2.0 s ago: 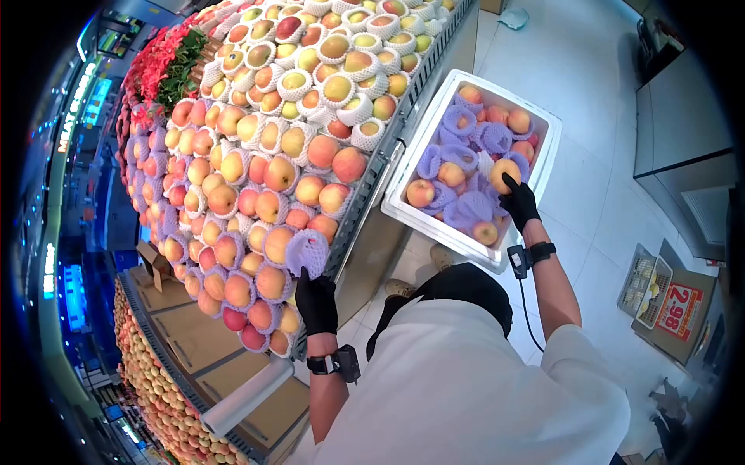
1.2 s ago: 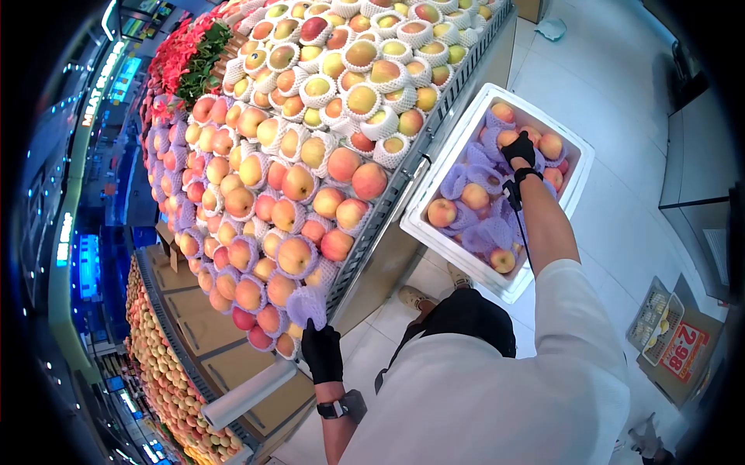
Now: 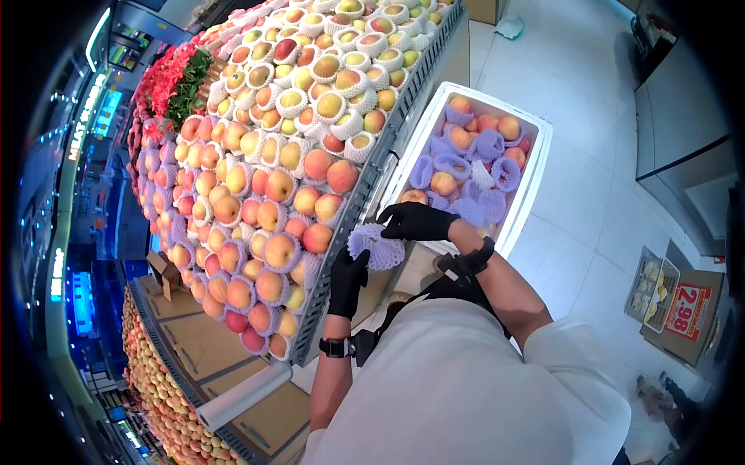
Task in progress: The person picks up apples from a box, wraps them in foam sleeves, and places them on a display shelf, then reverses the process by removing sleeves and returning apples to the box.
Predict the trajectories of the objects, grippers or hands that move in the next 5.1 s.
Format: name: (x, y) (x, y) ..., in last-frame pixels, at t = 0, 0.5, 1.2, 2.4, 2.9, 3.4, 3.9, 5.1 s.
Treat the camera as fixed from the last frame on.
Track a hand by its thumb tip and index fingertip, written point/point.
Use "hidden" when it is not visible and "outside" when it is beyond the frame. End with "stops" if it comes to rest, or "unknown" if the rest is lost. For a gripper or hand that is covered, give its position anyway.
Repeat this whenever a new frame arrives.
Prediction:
purple foam sleeve: (375, 245) (387, 244) (485, 186) (485, 186) hidden hidden hidden hidden
left hand: (368, 250)/(366, 249) (365, 263)/(367, 253) (335, 278)/(339, 268) (286, 303)/(300, 319) (263, 316)/(277, 329) (248, 329)/(253, 333) (233, 342)/(243, 343) (229, 348)/(232, 344)
right hand: (383, 236)/(382, 226) (398, 235)/(396, 227) (501, 186)/(505, 177) (461, 177)/(462, 180) (422, 196)/(424, 195) (376, 201)/(380, 199) (343, 221)/(344, 220) (190, 268)/(169, 252)

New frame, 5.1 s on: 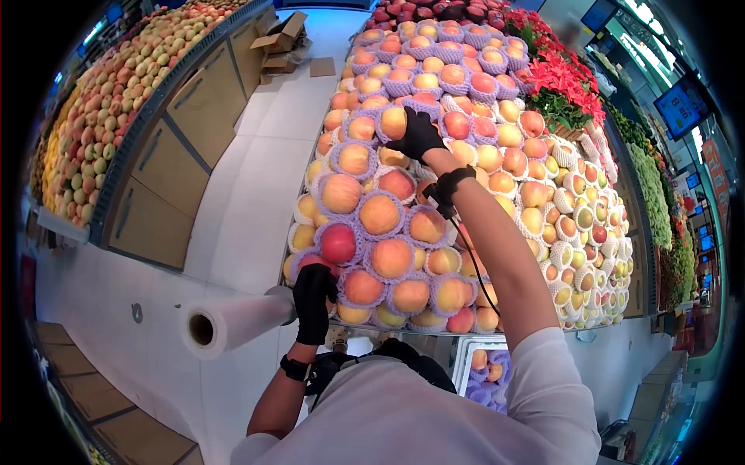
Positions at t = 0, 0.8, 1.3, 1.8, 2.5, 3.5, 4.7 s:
yellow-red apple: (393, 121) (408, 118) (412, 248) (413, 285) (432, 284) (412, 294) (477, 297)
purple foam sleeve: (387, 126) (399, 123) (393, 243) (390, 276) (412, 277) (385, 252) (368, 269)
left hand: (319, 272)/(327, 274) (322, 277)/(329, 280) (365, 267)/(374, 256) (396, 309)/(398, 280) (387, 287)/(388, 275) (379, 292)/(376, 269) (350, 288)/(354, 278)
right hand: (389, 146)/(406, 107) (395, 136)/(412, 107) (396, 271)/(411, 230) (392, 313)/(438, 266) (418, 306)/(435, 271) (391, 310)/(434, 283) (435, 315)/(460, 293)

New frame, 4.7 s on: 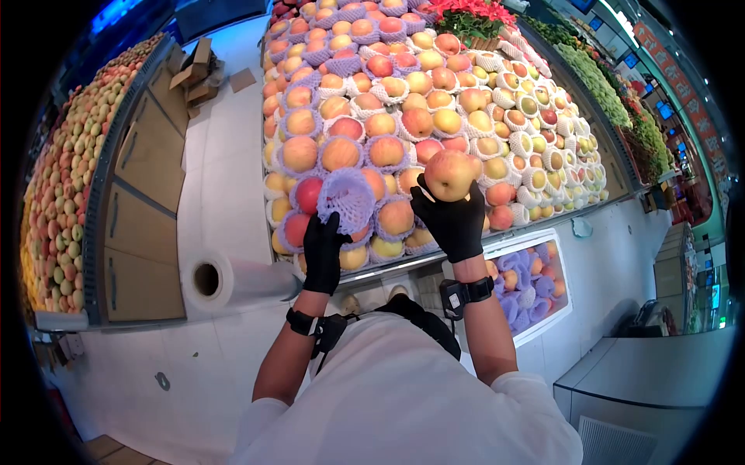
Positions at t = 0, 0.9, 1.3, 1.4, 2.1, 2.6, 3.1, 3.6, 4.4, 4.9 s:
yellow-red apple: (449, 174) (483, 213) (499, 224) (509, 229) (536, 294) (532, 312) (536, 291) (513, 270) (518, 291) (518, 291)
purple foam sleeve: (346, 200) (360, 196) (381, 191) (397, 190) (464, 209) (480, 231) (470, 239) (474, 242) (510, 254) (509, 260)
left hand: (335, 219)/(336, 211) (354, 220)/(354, 210) (376, 212)/(372, 203) (390, 204)/(389, 197) (459, 231)/(458, 220) (474, 245)/(475, 251) (460, 261)/(466, 253) (468, 253)/(465, 259) (502, 255)/(498, 254) (505, 268)/(495, 262)
right hand: (419, 201)/(431, 172) (470, 225)/(493, 198) (489, 237)/(511, 214) (500, 239)/(520, 218) (534, 297)/(547, 290) (531, 310)/(540, 311) (534, 289)/(542, 291) (509, 266)/(515, 272) (541, 273)/(534, 273) (507, 276)/(504, 264)

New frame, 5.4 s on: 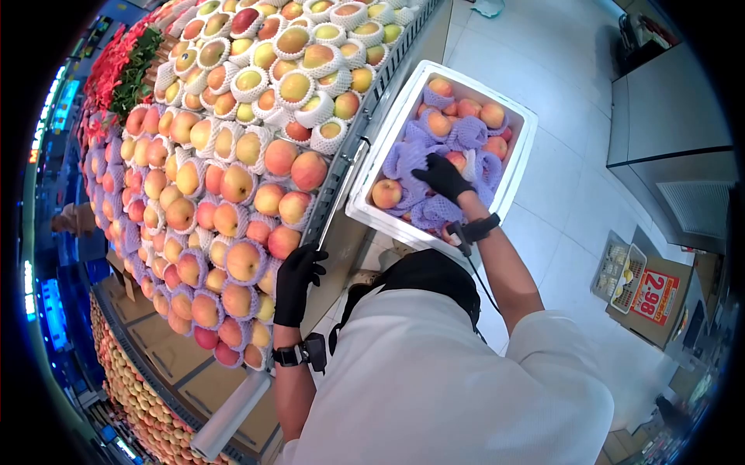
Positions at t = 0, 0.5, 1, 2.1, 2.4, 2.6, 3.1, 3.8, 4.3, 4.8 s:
purple foam sleeve: (411, 158) (437, 103) (424, 99) hidden hidden hidden hidden hidden hidden hidden
left hand: (312, 255)/(318, 247) (288, 285)/(296, 279) (266, 293)/(275, 308) (223, 347)/(237, 352) (212, 362)/(223, 362) (211, 367)/(219, 369) (202, 377)/(210, 373) stops
right hand: (413, 173)/(423, 159) (436, 108)/(438, 115) (443, 146)/(440, 143) (391, 160)/(392, 161) (355, 186)/(354, 181) (325, 193)/(324, 191) (237, 205)/(238, 201) (134, 231)/(139, 227) (134, 242)/(124, 228) (133, 256)/(122, 236)

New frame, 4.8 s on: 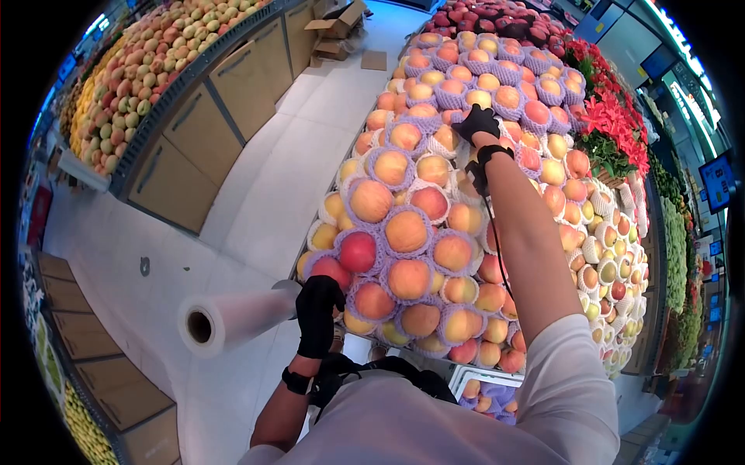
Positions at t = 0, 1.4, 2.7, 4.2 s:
red apple: (462, 115) (512, 180) (421, 306) (411, 314)
purple foam sleeve: (454, 119) (494, 172) (420, 281) (371, 280)
left hand: (325, 282)/(336, 292) (365, 279)/(374, 284) (399, 307)/(402, 288) (352, 294)/(359, 290)
right hand: (451, 126)/(475, 110) (484, 194)/(524, 166) (416, 329)/(446, 316) (386, 319)/(445, 303)

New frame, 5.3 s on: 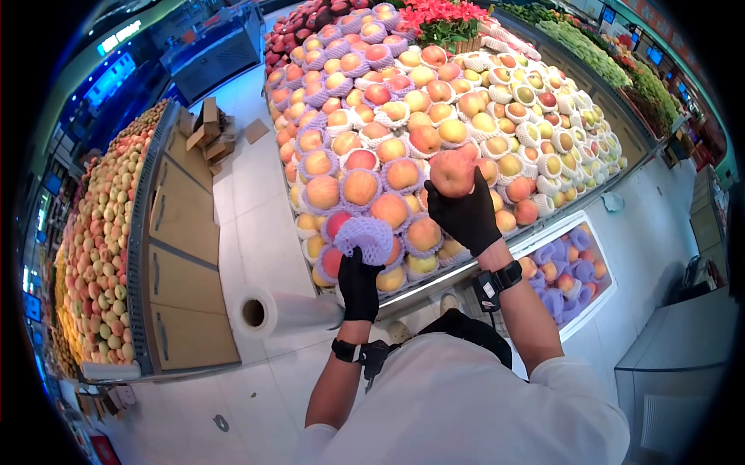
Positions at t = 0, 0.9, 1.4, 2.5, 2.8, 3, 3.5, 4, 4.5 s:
red apple: (452, 173) (504, 198) (562, 234) (598, 297) (601, 277) (587, 262) (555, 250) (577, 250) (577, 250)
purple foam sleeve: (364, 238) (402, 226) (475, 220) (510, 235) (504, 237) (497, 243) (490, 249) (527, 261) (550, 267)
left hand: (369, 253)/(367, 244) (409, 239)/(408, 229) (481, 246)/(486, 233) (512, 259)/(510, 244) (506, 269)/(507, 248) (495, 277)/(503, 253) (493, 273)/(492, 259) (526, 255)/(519, 258) (547, 274)/(541, 270)
right hand: (432, 195)/(442, 177) (496, 215)/(516, 179) (555, 245)/(570, 224) (591, 296)/(602, 298) (595, 276)/(606, 278) (580, 265)/(589, 261) (552, 255)/(562, 253) (576, 264)/(573, 262) (553, 285)/(546, 271)

